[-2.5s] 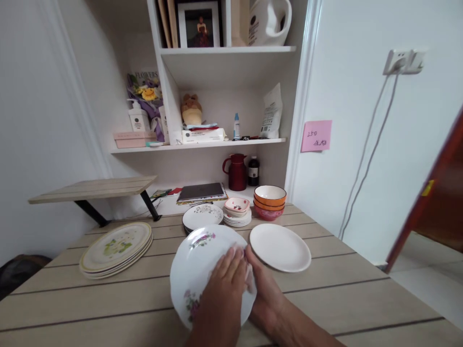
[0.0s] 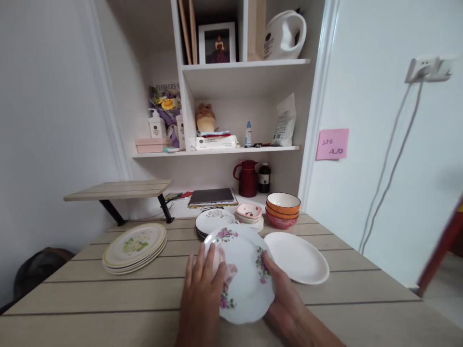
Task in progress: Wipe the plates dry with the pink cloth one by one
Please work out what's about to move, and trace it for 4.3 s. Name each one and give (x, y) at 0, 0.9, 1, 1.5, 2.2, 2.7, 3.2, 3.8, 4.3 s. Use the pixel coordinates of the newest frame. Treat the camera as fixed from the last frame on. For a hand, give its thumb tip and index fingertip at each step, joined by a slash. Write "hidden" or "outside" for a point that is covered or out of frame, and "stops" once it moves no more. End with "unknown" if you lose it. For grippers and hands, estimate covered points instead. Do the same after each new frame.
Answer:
white plate with pink flowers: (239, 274) (237, 271) (237, 270) (236, 277) (237, 276) (234, 279) (235, 276) (225, 288) (233, 279)
pink cloth: (218, 270) (246, 285) (242, 288) (212, 286) (216, 268) (232, 276) (233, 279) (233, 252) (237, 284)
left hand: (217, 276)/(227, 259) (254, 298)/(269, 276) (241, 300)/(263, 284) (223, 305)/(236, 286) (215, 281)/(226, 257) (230, 299)/(245, 270) (234, 304)/(226, 271) (229, 267)/(245, 247) (232, 305)/(247, 282)
right hand: (260, 252)/(240, 252) (264, 249)/(239, 252) (265, 248)/(242, 248) (262, 252)/(239, 253) (261, 252)/(240, 252) (259, 253)/(237, 255) (260, 254)/(240, 255) (252, 258)/(231, 259) (258, 255)/(237, 256)

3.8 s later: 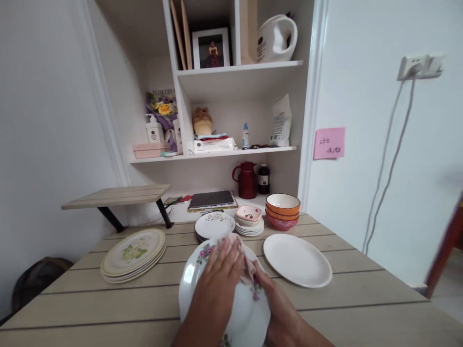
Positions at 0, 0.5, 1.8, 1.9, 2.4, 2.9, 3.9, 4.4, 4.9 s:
white plate with pink flowers: (225, 294) (233, 284) (237, 278) (237, 278) (223, 292) (241, 267) (247, 261) (226, 293) (247, 263)
pink cloth: (233, 256) (237, 289) (238, 274) (243, 278) (233, 262) (252, 290) (249, 287) (220, 261) (246, 285)
left hand: (228, 272)/(244, 251) (233, 311)/(248, 287) (225, 293)/(237, 267) (230, 293)/(244, 276) (221, 278)/(237, 257) (246, 302)/(257, 296) (253, 310)/(259, 290) (227, 281)/(228, 255) (247, 307)/(256, 285)
right hand: (251, 262)/(230, 263) (258, 259)/(237, 260) (260, 255)/(240, 256) (260, 255)/(240, 257) (250, 261)/(226, 265) (269, 247)/(244, 250) (271, 246)/(253, 247) (250, 263)/(226, 267) (272, 245)/(251, 245)

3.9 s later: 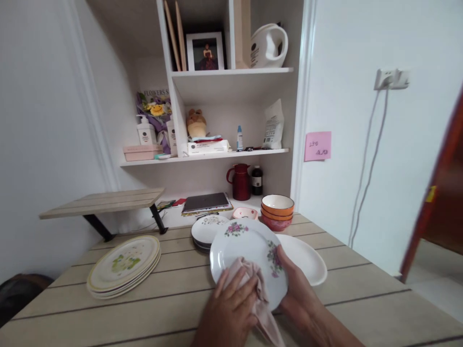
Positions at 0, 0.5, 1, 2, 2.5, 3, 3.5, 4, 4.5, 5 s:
white plate with pink flowers: (249, 266) (229, 302) (248, 268) (250, 270) (230, 308) (247, 275) (230, 305) (250, 268) (234, 294) (248, 275)
pink cloth: (252, 293) (221, 268) (248, 292) (237, 282) (233, 279) (233, 279) (235, 277) (231, 280) (235, 277) (221, 275)
left hand: (258, 318)/(262, 295) (229, 289)/(229, 261) (251, 315)/(259, 291) (243, 305)/(248, 280) (240, 303)/(244, 271) (242, 300)/(250, 278) (247, 305)/(250, 274) (242, 300)/(249, 279) (251, 311)/(252, 278) (235, 294)/(238, 271)
right hand: (272, 249)/(253, 250) (252, 268)/(228, 274) (272, 248)/(252, 249) (274, 247)/(256, 248) (252, 269)/(230, 277) (271, 250)/(253, 251) (255, 265)/(232, 274) (276, 246)/(255, 246) (258, 263)/(238, 269) (274, 250)/(254, 250)

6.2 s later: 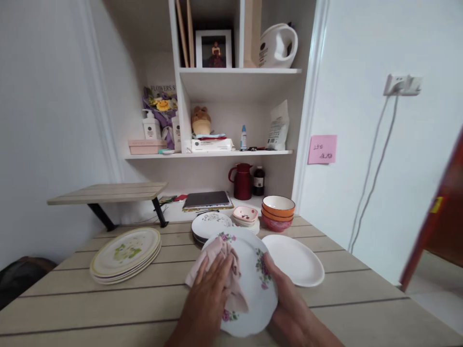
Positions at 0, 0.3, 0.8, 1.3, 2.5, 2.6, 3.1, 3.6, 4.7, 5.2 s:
white plate with pink flowers: (238, 281) (229, 294) (236, 288) (239, 271) (240, 273) (235, 280) (226, 296) (227, 291) (228, 292) (230, 288)
pink cloth: (218, 273) (223, 281) (214, 265) (240, 292) (224, 280) (226, 281) (213, 265) (231, 291) (229, 290) (232, 287)
left hand: (227, 289)/(234, 261) (223, 290)/(240, 266) (216, 273)/(221, 248) (247, 306)/(256, 278) (234, 292)/(244, 268) (234, 294)/(246, 271) (223, 279)/(228, 253) (240, 304)/(251, 276) (235, 300)/(250, 281) (239, 302)/(245, 276)
right hand: (263, 255)/(244, 253) (253, 262)/(234, 265) (258, 256)/(239, 256) (264, 251)/(245, 251) (268, 250)/(249, 247) (262, 254)/(243, 253) (251, 262)/(231, 263) (254, 261)/(233, 264) (251, 262)/(235, 267) (254, 259)/(234, 264)

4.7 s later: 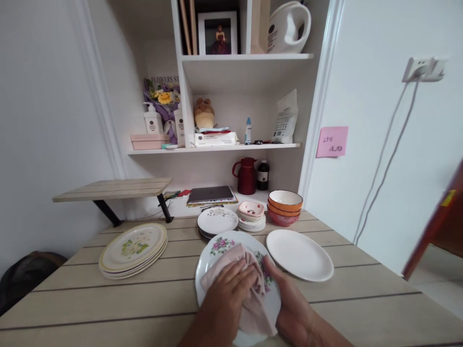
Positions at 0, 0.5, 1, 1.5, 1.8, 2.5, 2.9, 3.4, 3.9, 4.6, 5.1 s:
white plate with pink flowers: (238, 287) (241, 284) (235, 296) (246, 271) (236, 293) (243, 280) (237, 291) (244, 276) (247, 270) (230, 297) (241, 278)
pink cloth: (239, 285) (242, 283) (238, 278) (233, 276) (235, 277) (242, 287) (220, 267) (247, 291) (217, 271) (213, 265) (246, 287)
left hand: (246, 296)/(261, 277) (250, 297)/(256, 272) (242, 293)/(258, 269) (244, 294)/(255, 269) (243, 291)/(255, 266) (252, 304)/(263, 277) (230, 278)/(235, 253) (262, 312)/(276, 289) (231, 280)/(236, 255) (224, 274)/(229, 251) (261, 312)/(274, 284)
right hand: (261, 258)/(245, 263) (264, 255)/(244, 260) (259, 261)/(237, 265) (271, 251)/(251, 250) (261, 259)/(241, 262) (268, 254)/(248, 256) (260, 257)/(239, 260) (270, 251)/(248, 255) (272, 249)/(252, 248) (259, 260)/(234, 263) (268, 255)/(247, 259)

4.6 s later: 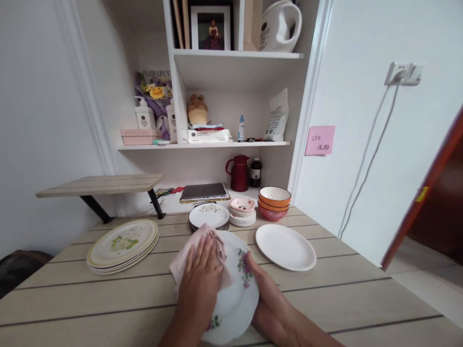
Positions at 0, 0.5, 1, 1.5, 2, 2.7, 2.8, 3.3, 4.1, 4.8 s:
white plate with pink flowers: (217, 287) (228, 269) (231, 272) (223, 283) (232, 272) (230, 272) (227, 276) (226, 281) (230, 278) (229, 283)
pink cloth: (202, 258) (232, 278) (210, 265) (220, 269) (219, 273) (211, 271) (220, 274) (208, 266) (218, 271) (220, 277)
left hand: (213, 266)/(218, 244) (246, 299)/(258, 273) (223, 274)/(229, 249) (229, 280)/(242, 257) (234, 287)/(243, 262) (232, 283)/(239, 266) (239, 290)/(249, 272) (227, 278)/(234, 254) unknown
right hand: (245, 252)/(222, 256) (254, 247)/(234, 252) (255, 246)/(235, 247) (247, 251)/(229, 253) (254, 247)/(236, 249) (253, 248)/(235, 251) (251, 248)/(234, 255) (249, 251)/(230, 253) (251, 249)/(234, 252) (248, 250)/(231, 255)

